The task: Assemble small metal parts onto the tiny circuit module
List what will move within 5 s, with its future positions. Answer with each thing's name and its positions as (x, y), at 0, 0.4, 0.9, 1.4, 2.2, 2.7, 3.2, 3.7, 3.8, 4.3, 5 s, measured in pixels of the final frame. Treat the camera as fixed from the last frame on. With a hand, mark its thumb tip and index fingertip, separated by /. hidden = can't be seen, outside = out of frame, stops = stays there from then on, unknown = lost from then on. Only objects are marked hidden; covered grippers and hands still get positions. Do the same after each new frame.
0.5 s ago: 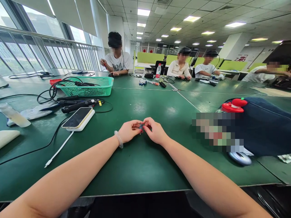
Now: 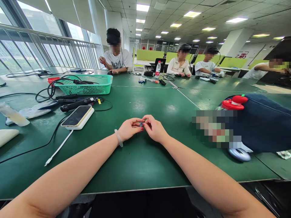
tiny blue circuit module: (141, 125) (141, 125) (140, 123) (135, 122) (139, 126) (137, 124) (137, 124) (134, 121) (133, 120) (137, 123) (135, 123)
left hand: (144, 130)/(144, 122) (144, 130)/(144, 122) (142, 127)/(143, 120) (137, 124)/(138, 119) (141, 130)/(141, 125) (138, 127)/(138, 123) (138, 127)/(137, 123) (136, 124)/(134, 121) (135, 123)/(133, 120) (139, 124)/(137, 122) (135, 125)/(135, 122)
right hand: (145, 125)/(142, 121) (144, 124)/(141, 120) (143, 124)/(141, 118) (140, 131)/(140, 132) (142, 126)/(141, 128) (141, 130)/(141, 131) (142, 129)/(142, 131) (143, 128)/(144, 130) (143, 128)/(143, 130) (140, 132)/(139, 133) (137, 134)/(137, 135)

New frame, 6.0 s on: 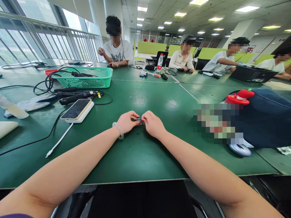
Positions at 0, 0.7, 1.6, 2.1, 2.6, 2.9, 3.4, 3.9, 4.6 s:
tiny black part: (137, 133) (137, 133) (136, 135) (142, 116) hidden hidden hidden hidden hidden
right hand: (144, 119)/(142, 122) (143, 119)/(142, 120) (137, 134)/(136, 134) (146, 117)/(141, 118) stops

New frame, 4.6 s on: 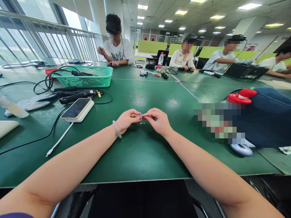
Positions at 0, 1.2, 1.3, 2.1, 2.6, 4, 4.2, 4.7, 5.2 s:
left hand: (143, 119)/(140, 115) (142, 120)/(139, 116) (142, 121)/(139, 116) (143, 125)/(140, 119) (143, 124)/(140, 118) (142, 119)/(144, 116) (143, 120)/(146, 117) (110, 112)/(113, 110) (104, 110)/(104, 112)
right hand: (144, 117)/(143, 117) (144, 122)/(144, 125) (144, 122)/(144, 124) (143, 119)/(142, 121) (144, 117)/(142, 119) (141, 121)/(143, 120) (139, 123)/(143, 123) (142, 118)/(144, 119) (145, 118)/(144, 118)

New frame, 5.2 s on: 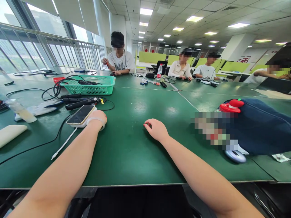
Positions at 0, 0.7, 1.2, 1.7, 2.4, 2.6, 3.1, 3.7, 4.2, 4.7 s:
left hand: (108, 117)/(107, 119) (133, 118)/(136, 121) (133, 121)/(137, 122) (138, 124)/(141, 127) (136, 123)/(138, 124) (136, 125)/(140, 124) (139, 128)/(140, 123) (140, 131)/(141, 125) (141, 131)/(142, 125) (142, 132)/(143, 125)
right hand: (145, 125)/(145, 125) (142, 128)/(142, 128) (149, 126)/(142, 125) (145, 130)/(140, 128) (138, 134)/(140, 135) (139, 132)/(140, 134) (143, 127)/(142, 126) (141, 126)/(141, 126) stops

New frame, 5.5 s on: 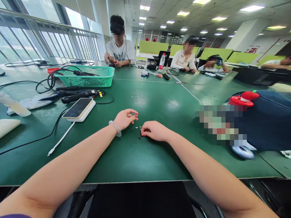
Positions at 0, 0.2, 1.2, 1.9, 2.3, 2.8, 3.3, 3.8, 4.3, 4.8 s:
tiny blue circuit module: (134, 115) (135, 115) (140, 120) (135, 118) (136, 119) (139, 121) (138, 120) (137, 118) (141, 119) (140, 116)
left hand: (138, 116)/(138, 115) (138, 117)/(138, 114) (142, 124)/(142, 119) (136, 121)/(136, 118) (136, 122)/(137, 118) (141, 125)/(141, 120) (140, 123)/(139, 118) (139, 122)/(138, 117) (144, 124)/(141, 119) (141, 121)/(140, 115)
right hand: (143, 134)/(143, 136) (143, 132)/(143, 134) (144, 121)/(142, 122) (138, 128)/(138, 129) (138, 127)/(138, 128) (143, 120)/(141, 121) (142, 125)/(141, 126) (141, 131)/(140, 132) (144, 120)/(143, 122) (146, 120)/(144, 118)

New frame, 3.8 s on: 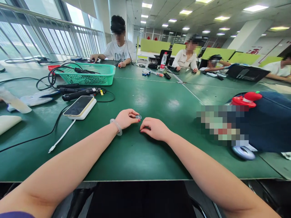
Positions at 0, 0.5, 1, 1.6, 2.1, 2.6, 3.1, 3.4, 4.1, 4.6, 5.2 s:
small silver metal part: (142, 127) (142, 127) (142, 127) (142, 125) (143, 122) (142, 125) (143, 126) (149, 120) hidden hidden hidden
left hand: (140, 121)/(139, 116) (145, 123)/(142, 117) (143, 119)/(141, 114) (143, 121)/(141, 115) (143, 122)/(141, 116) (143, 122)/(142, 117) (143, 123)/(142, 117) (143, 125)/(142, 119) (143, 125)/(141, 118) (144, 120)/(146, 118) (110, 108)/(107, 108)
right hand: (142, 130)/(141, 131) (146, 119)/(145, 121) (147, 119)/(145, 117) (145, 124)/(143, 125) (148, 122)/(143, 123) (148, 123)/(144, 122) (145, 124)/(145, 126) (152, 119)/(151, 122) (145, 119)/(144, 118) (141, 122)/(143, 122) (148, 117)/(147, 118)

